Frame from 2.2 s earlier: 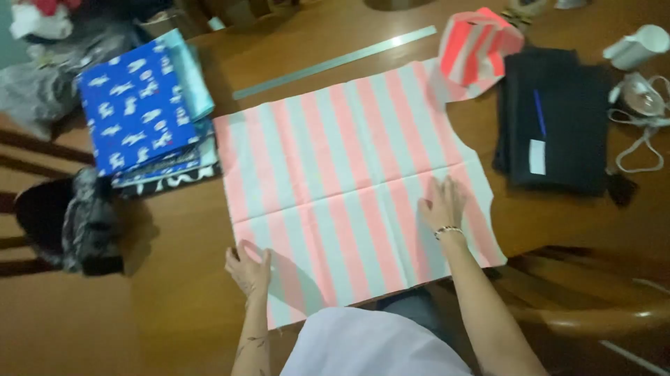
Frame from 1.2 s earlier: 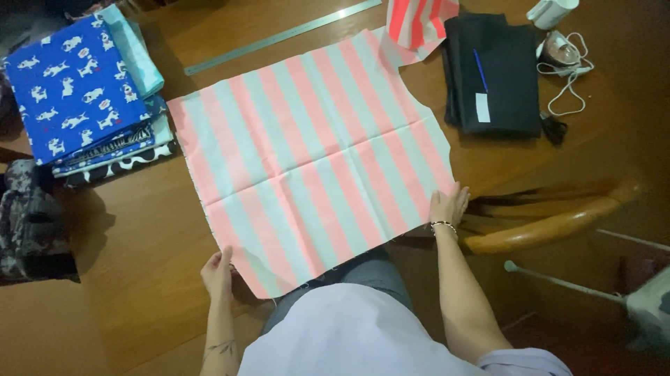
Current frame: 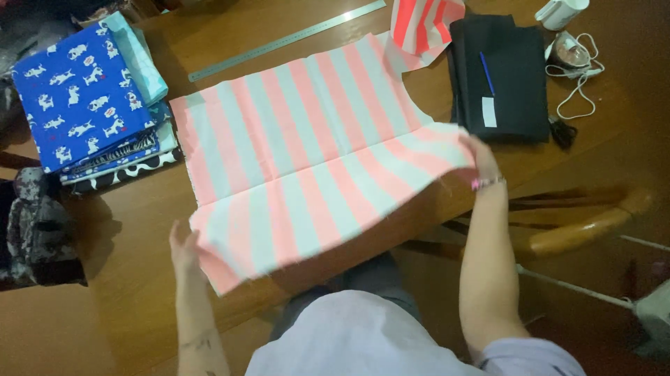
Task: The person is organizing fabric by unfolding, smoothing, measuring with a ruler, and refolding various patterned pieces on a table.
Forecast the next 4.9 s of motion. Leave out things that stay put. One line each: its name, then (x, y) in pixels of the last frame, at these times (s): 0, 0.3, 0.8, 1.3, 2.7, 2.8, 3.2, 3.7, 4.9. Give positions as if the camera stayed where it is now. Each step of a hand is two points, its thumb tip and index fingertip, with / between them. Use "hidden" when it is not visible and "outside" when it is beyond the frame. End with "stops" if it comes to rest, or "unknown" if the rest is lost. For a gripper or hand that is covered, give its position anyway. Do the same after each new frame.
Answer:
pink and white striped fabric: (319, 162) (315, 114) (307, 114) (304, 118) (305, 147) (305, 150) (299, 146) (295, 139) (297, 165)
left hand: (201, 228)/(178, 219) (183, 172)/(184, 163) (270, 165)/(245, 140) (283, 174)/(261, 158) (317, 153)/(301, 149) (320, 149)/(307, 147) (307, 148)/(303, 134) (321, 170)/(299, 150) (233, 229)/(217, 233)
right hand: (453, 134)/(454, 134) (432, 66)/(427, 72) (389, 101)/(396, 90) (387, 98)/(390, 85) (360, 149)/(364, 132) (367, 153)/(375, 133) (363, 162)/(366, 152) (356, 98)/(355, 93) (358, 155)/(361, 141)

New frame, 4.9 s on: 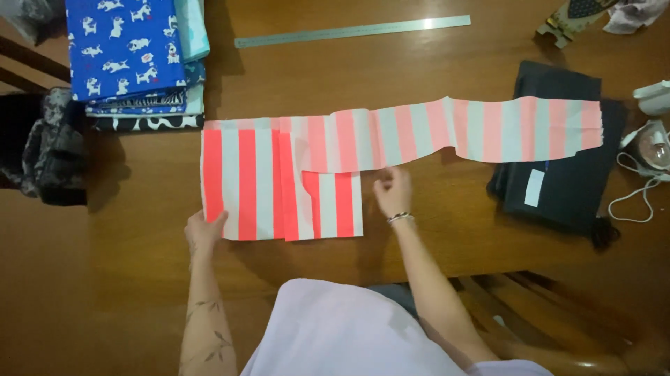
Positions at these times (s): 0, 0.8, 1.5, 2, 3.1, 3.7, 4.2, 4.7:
pink and white striped fabric: (314, 167) (347, 160) (341, 162) (324, 166) (320, 174) (323, 168) (317, 168) (324, 171)
left hand: (231, 213)/(216, 211) (332, 221)/(314, 186) (320, 181)/(314, 175) (297, 157)/(292, 151) (288, 166)/(287, 162) (298, 162)/(297, 156) (259, 154)/(289, 155) (307, 155)/(301, 153)
right hand: (377, 183)/(385, 170) (427, 160)/(436, 151) (377, 152)/(380, 136) (334, 193)/(328, 182) (347, 148)/(353, 146) (364, 141)/(368, 140) (319, 134)/(322, 132) (372, 147)/(382, 133)

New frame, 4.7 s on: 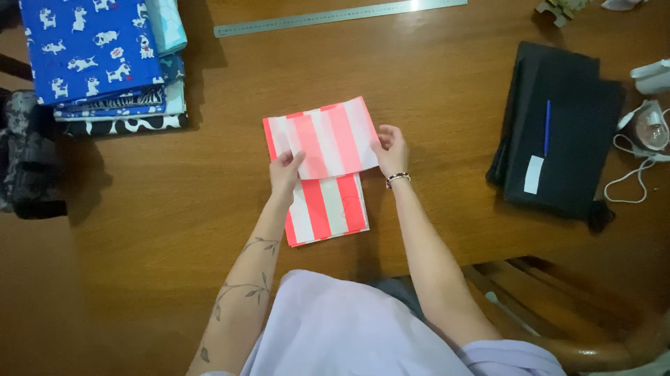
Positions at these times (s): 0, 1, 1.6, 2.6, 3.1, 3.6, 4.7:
left hand: (303, 154)/(296, 151) (257, 163)/(251, 152) (312, 157)/(312, 143) (314, 143)/(309, 128) (346, 116)/(356, 115) (354, 169)/(333, 149) (309, 183)/(295, 157)
right hand: (371, 142)/(380, 127) (358, 147)/(363, 141) (371, 143)/(369, 136) (367, 133)/(371, 131) (378, 136)/(377, 133) (363, 135)/(368, 132) (374, 155)/(381, 153)

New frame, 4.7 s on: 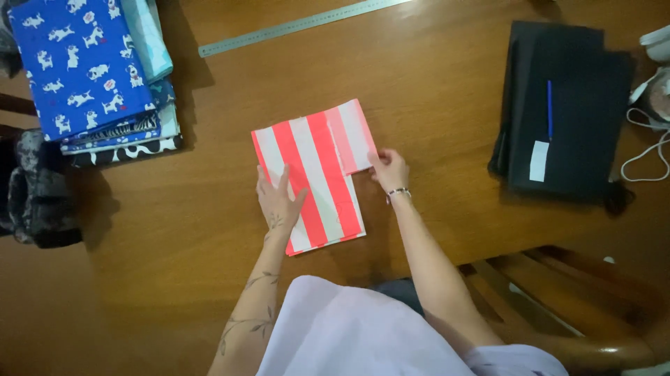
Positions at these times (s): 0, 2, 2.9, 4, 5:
pink and white striped fabric: (312, 175) outside stops
blue dog-print fabric: (82, 67) (33, 82) (238, 245) (338, 180) (327, 161)
left hand: (305, 190)/(288, 166) (109, 60)/(98, 42) (215, 307)/(218, 314) (379, 322)/(374, 336) (293, 171)/(296, 155)

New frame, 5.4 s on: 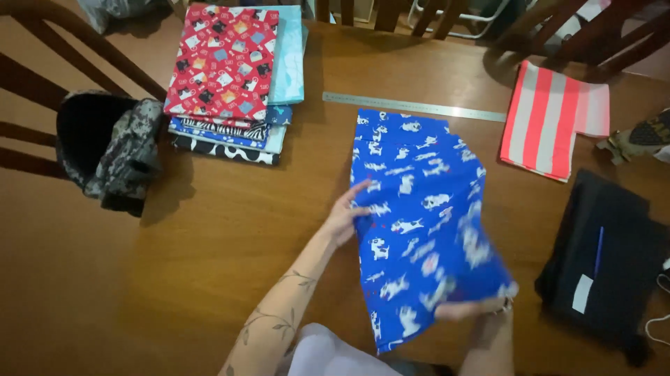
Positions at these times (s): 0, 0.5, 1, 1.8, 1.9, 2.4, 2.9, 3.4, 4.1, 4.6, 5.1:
blue dog-print fabric: (424, 219) (372, 195) (410, 48) (411, 109) stops
light turquoise patterned fabric: (289, 54) (289, 54) (289, 54) (330, 10) (373, 34) (369, 232) (376, 245) (364, 267) (378, 239) (377, 192) (426, 220)
left hand: (370, 218)/(369, 182) (403, 212)/(423, 187) (276, 121)/(274, 112) (258, 10)/outside (276, 74)/(269, 44) (379, 270)/(367, 241) (329, 250)/(317, 244) (344, 279)/(338, 258) (235, 200)/(228, 195) (147, 43)/(128, 42) unknown
right hand: (435, 251)/(441, 227) (412, 227)/(434, 184) (446, 113)/(448, 112) (388, 172)/(376, 168) (404, 165)/(379, 153) (374, 244)/(376, 244) (444, 265)/(462, 254) (357, 349)/(367, 268) (564, 281)/(560, 266) (653, 282)/(651, 301) (541, 299)/(541, 290)

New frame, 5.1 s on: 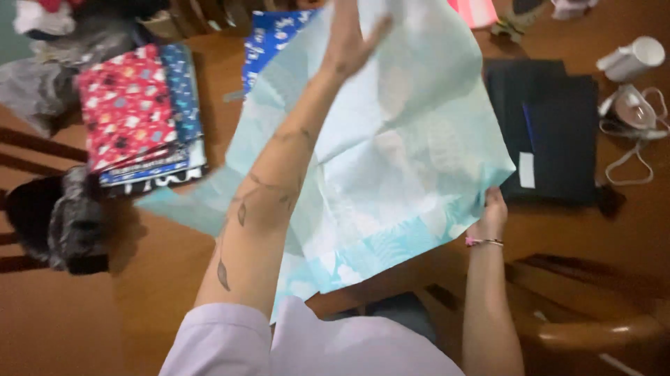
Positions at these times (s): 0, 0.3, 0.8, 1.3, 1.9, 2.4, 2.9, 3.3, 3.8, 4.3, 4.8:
blue dog-print fabric: (272, 42) (272, 42) (272, 42) (272, 42) (272, 42) (272, 42) (272, 42) (272, 42) (303, 28) (269, 40) (284, 15)
light turquoise patterned fabric: (366, 162) (340, 189) (333, 183) (330, 181) (325, 184) (329, 190) (324, 187) stops
long metal ruler: (232, 96) (232, 96) (232, 96) (232, 96) (232, 96) (232, 96) (232, 96) (232, 96) (359, 51) (339, 58) (324, 65)
right hand: (484, 187)/(483, 179) (473, 209)/(494, 193) (395, 276)/(383, 271) (441, 204)/(442, 198) (469, 186)/(474, 181) (381, 100)/(380, 95) (377, 66)/(369, 50) (371, 60)/(371, 52) (376, 65)/(365, 54) (375, 68)/(363, 59) (331, 75)/(331, 64)

